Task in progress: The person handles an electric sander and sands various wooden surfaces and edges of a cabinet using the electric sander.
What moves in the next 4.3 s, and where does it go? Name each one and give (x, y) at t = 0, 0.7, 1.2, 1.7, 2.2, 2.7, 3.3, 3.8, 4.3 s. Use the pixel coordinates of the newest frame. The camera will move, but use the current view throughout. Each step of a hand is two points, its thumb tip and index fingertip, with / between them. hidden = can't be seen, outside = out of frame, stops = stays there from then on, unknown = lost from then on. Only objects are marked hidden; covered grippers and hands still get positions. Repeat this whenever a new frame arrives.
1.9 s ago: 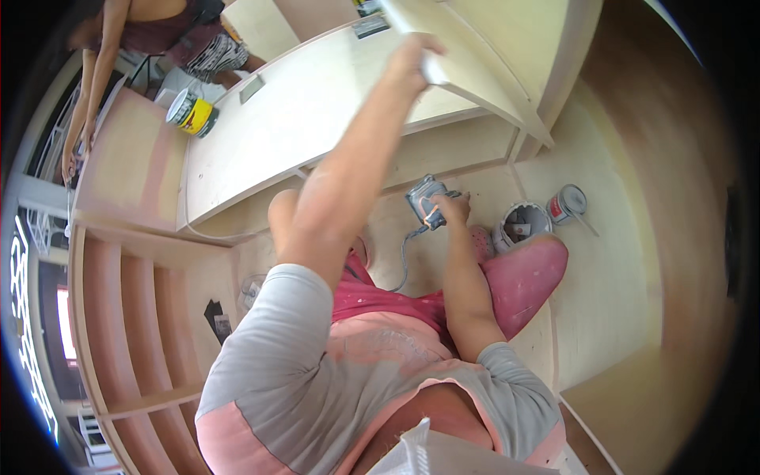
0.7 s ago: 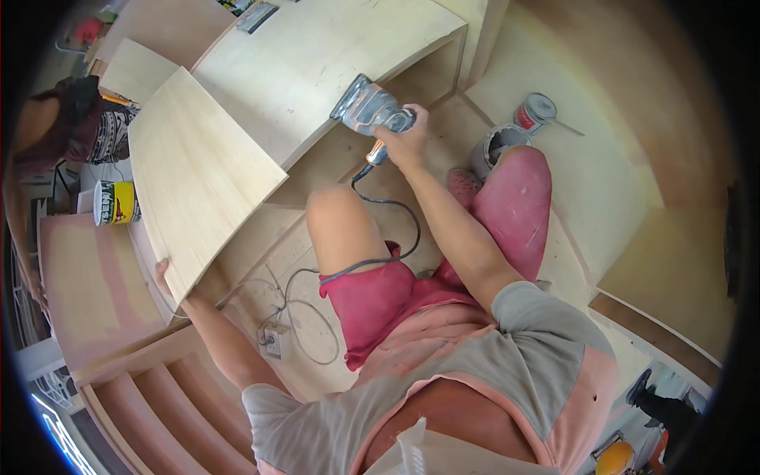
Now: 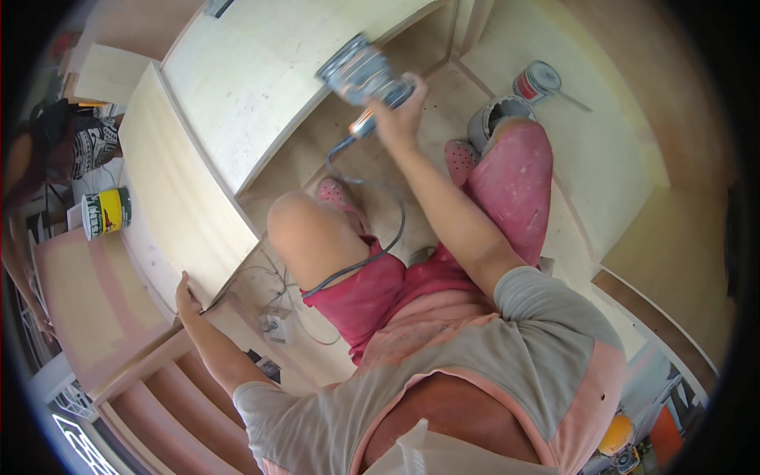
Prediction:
grey and orange electric sander: (363, 76) (389, 59) (378, 64) (381, 65) (389, 63) (411, 42) (361, 104) (393, 91) (407, 63)
loose plywood panel: (184, 190) (176, 190) (178, 184) (181, 182) (180, 179) (182, 176) stops
left hand: (184, 270)/(193, 274) (216, 297)/(197, 292) (242, 225)/(227, 215) (244, 216)/(229, 204) (246, 214)/(233, 201) (250, 204)/(235, 192) (263, 202)/(242, 189) (334, 173)/(322, 150) (449, 100)/(453, 111)
right hand: (368, 100)/(410, 77) (393, 69)/(422, 66) (373, 82)/(418, 65) (377, 85)/(415, 62) (392, 82)/(427, 70) (411, 57)/(451, 52) (375, 110)/(392, 97) (406, 94)/(422, 85) (430, 77)/(454, 58)

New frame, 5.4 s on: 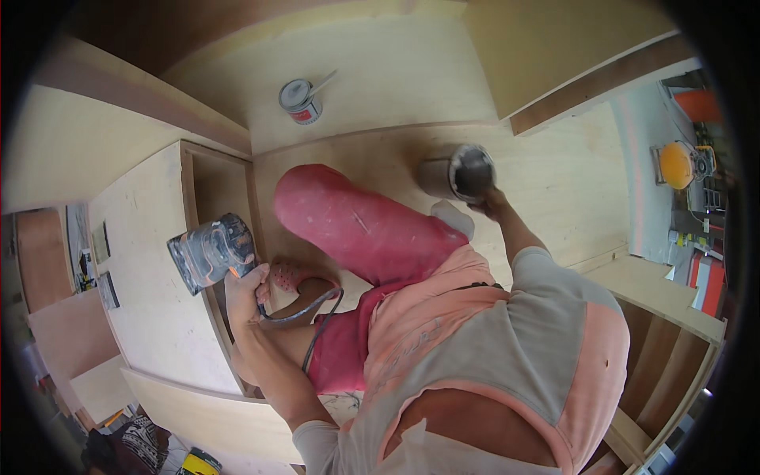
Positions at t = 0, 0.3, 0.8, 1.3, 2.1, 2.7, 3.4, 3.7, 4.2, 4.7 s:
grey and orange electric sander: (215, 252) (219, 219) (221, 207) (209, 213) (206, 224) (201, 182) (203, 164) (211, 218) (206, 188) (215, 238)
open metal can with grey residue: (457, 173) (484, 190) (485, 182) stops
left hand: (262, 265)/(255, 258) (274, 229)/(267, 227) (263, 234)/(258, 237) (258, 228)/(248, 233) (253, 249)/(251, 251) (249, 225)/(233, 227) (251, 215)/(223, 202) (267, 257)/(249, 258) (260, 238)/(237, 231) (272, 248)/(268, 246)
right hand: (477, 183)/(472, 182) (507, 189)/(523, 189) (236, 199)/(247, 193) (219, 216)/(228, 183) (220, 231)/(224, 196) (210, 191)/(222, 162) (211, 170)/(230, 140) (222, 227)/(231, 190) (217, 195)/(227, 161) (233, 242)/(226, 210)

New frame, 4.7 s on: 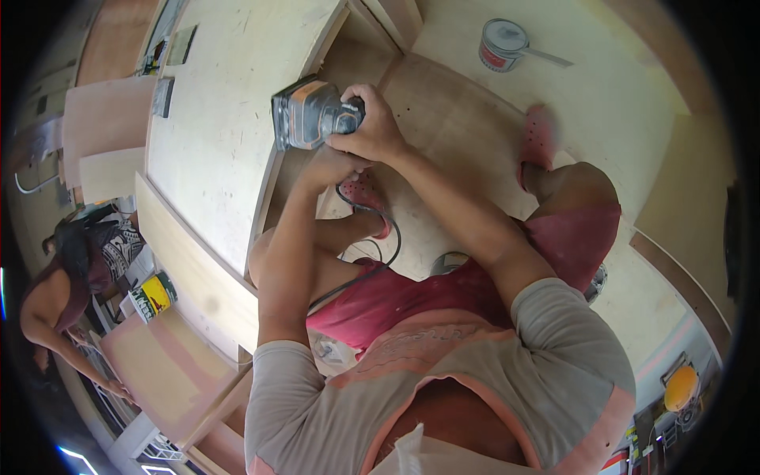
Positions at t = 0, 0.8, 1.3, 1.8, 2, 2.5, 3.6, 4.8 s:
grey and orange electric sander: (313, 114) (353, 80) (348, 91) (361, 69) (353, 89) (357, 72) (345, 54) (293, 71)
left hand: (371, 165)/(368, 156) (380, 128)/(359, 122) (362, 140)/(353, 132) (392, 119)/(372, 112) (379, 138)/(364, 136) (385, 128)/(370, 123) (376, 153)/(356, 125) (249, 132)/(224, 136)
right hand: (333, 135)/(348, 94) (383, 106)/(378, 67) (382, 118)/(372, 77) (394, 96)/(381, 57) (387, 116)/(367, 75) (388, 96)/(384, 62) (355, 65)/(400, 34) (315, 81)/(301, 42)

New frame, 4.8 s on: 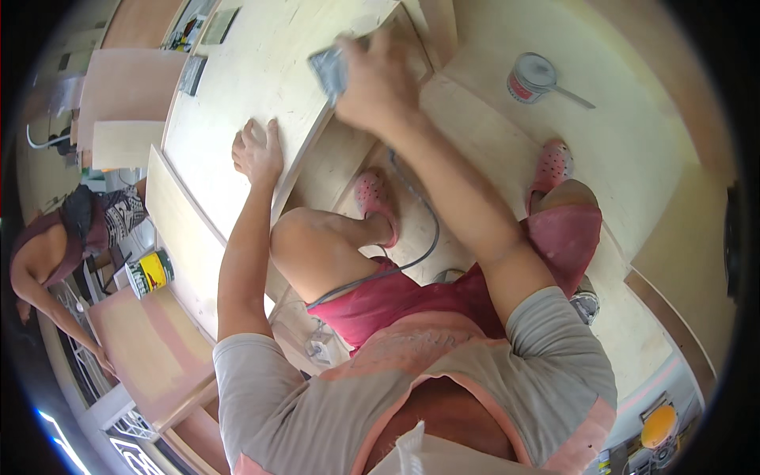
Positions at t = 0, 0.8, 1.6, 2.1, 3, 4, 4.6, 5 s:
grey and orange electric sander: (332, 70) (381, 46) (355, 96) (374, 69) (396, 52) (385, 79) (376, 92) (355, 136)
right hand: (353, 84)/(345, 42) (386, 62)/(427, 30) (359, 118)/(396, 88) (378, 85)/(416, 60) (409, 74)/(427, 51) (424, 90)/(417, 68) (414, 103)/(406, 82) (394, 136)/(380, 115)

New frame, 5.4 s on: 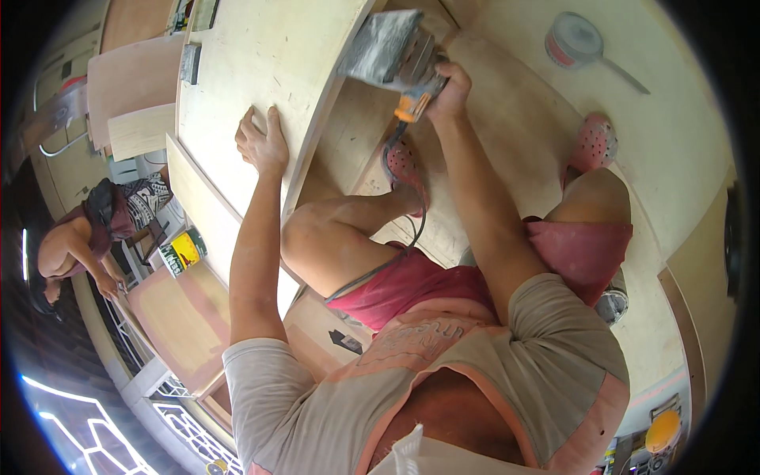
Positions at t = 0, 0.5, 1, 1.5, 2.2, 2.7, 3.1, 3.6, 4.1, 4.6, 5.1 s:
grey and orange electric sander: (393, 56) (424, 56) (444, 77) (449, 70) (451, 70) (444, 65) (409, 72) (414, 67) (390, 96) (377, 123) (351, 171)
left hand: (275, 108)/(250, 111) (298, 100)/(271, 90) (328, 56)/(307, 66) (335, 67)/(342, 62) (337, 70)/(335, 69) (411, 109)/(409, 105) (442, 133)/(432, 121) (422, 122)/(410, 109) (407, 137)/(394, 134) (386, 165)/(380, 158) (367, 194)/(359, 188)
right hand: (441, 68)/(430, 46) (471, 68)/(455, 50) (476, 89)/(471, 84) (480, 90)/(472, 73) (490, 93)/(479, 74) (481, 87)/(464, 61) (446, 94)/(440, 57) (426, 107)/(435, 53) (402, 138)/(395, 96) (392, 162)/(384, 113) (369, 201)/(360, 149)

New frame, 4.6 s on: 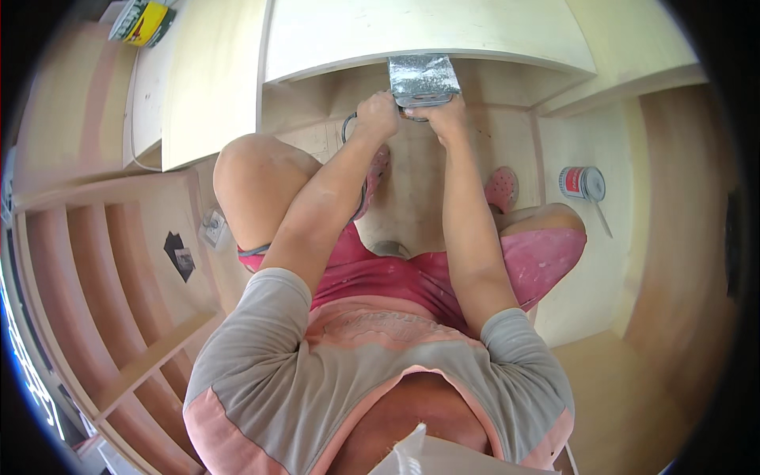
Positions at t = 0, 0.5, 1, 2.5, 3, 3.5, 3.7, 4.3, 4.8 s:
grey and orange electric sander: (423, 82) (364, 91) (360, 107) (381, 91) (390, 90) (390, 94) (385, 92) (392, 88) (392, 88)
left hand: (391, 113)/(389, 106) (348, 121)/(345, 111) (355, 144)/(353, 135) (360, 126)/(363, 119) (368, 125)/(370, 118) (364, 126)/(367, 120) (361, 123)/(364, 119) (373, 118)/(374, 114) (372, 119)/(374, 113)
right hand: (406, 114)/(433, 83) (361, 121)/(394, 83) (361, 130)/(386, 98) (376, 101)/(407, 92) (387, 102)/(414, 93) (385, 104)/(410, 95) (384, 104)/(403, 96) (393, 98)/(401, 92) (388, 98)/(403, 91)

